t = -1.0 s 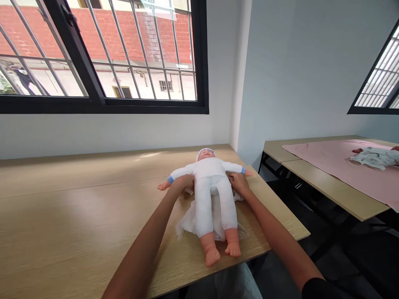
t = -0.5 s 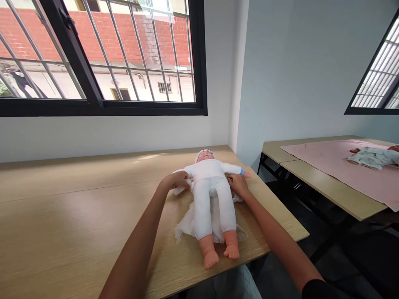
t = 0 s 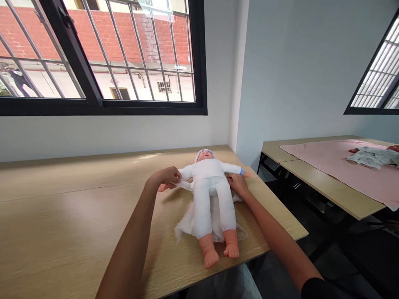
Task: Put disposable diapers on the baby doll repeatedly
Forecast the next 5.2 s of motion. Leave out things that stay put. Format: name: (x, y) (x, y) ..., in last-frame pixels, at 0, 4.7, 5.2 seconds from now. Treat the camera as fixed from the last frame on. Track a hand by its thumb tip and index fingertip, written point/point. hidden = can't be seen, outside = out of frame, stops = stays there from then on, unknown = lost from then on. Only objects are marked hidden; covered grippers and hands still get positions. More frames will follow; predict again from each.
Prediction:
white disposable diaper with colorful waistband: (212, 212) (213, 182) (211, 180)
right hand: (229, 179)/(228, 183) (222, 169)/(223, 171) (225, 172)/(225, 173)

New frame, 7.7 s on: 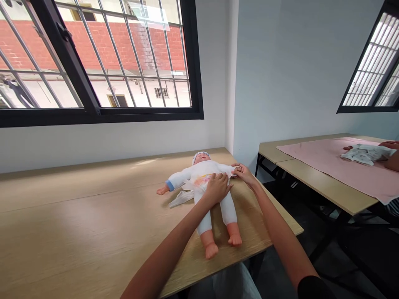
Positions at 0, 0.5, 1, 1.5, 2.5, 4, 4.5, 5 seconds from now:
left hand: (233, 185)/(228, 178) (234, 186)/(228, 180) (233, 186)/(230, 180) (231, 187)/(231, 189) (232, 188)/(232, 191) (173, 207)/(178, 200) (175, 202)/(176, 198) (179, 196)/(178, 197)
right hand: (232, 172)/(232, 167) (231, 174)/(231, 168) (230, 174)/(230, 168) (229, 172)/(229, 168) (226, 168)/(221, 172) (228, 168)/(227, 172) (230, 168)/(228, 172) (213, 168)/(215, 172)

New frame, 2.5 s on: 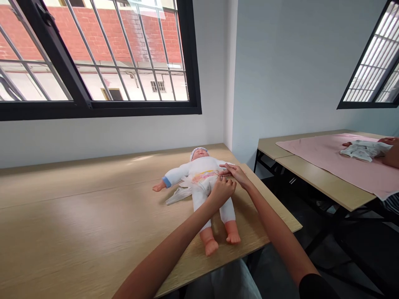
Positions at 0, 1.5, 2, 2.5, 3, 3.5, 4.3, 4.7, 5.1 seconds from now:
left hand: (230, 185)/(230, 187) (170, 204)/(175, 197) (171, 198)/(173, 194) (176, 193)/(175, 194) (169, 189)/(169, 192) (178, 185)/(177, 191) (173, 184)/(168, 192) (197, 177)/(195, 184) (204, 175)/(199, 180)
right hand: (224, 164)/(219, 168) (227, 164)/(225, 168) (228, 164)/(226, 169) (211, 164)/(212, 168) (176, 200)/(172, 198) (189, 177)/(182, 172) (192, 183)/(193, 178) (189, 192)/(192, 165) (226, 162)/(229, 158)

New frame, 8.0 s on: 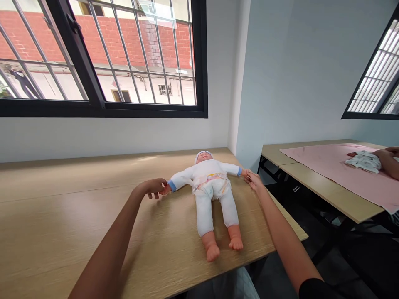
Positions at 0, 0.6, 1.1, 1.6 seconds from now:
left hand: (163, 195)/(167, 193) (166, 191)/(165, 193) (164, 187)/(161, 187) (164, 184)/(160, 185)

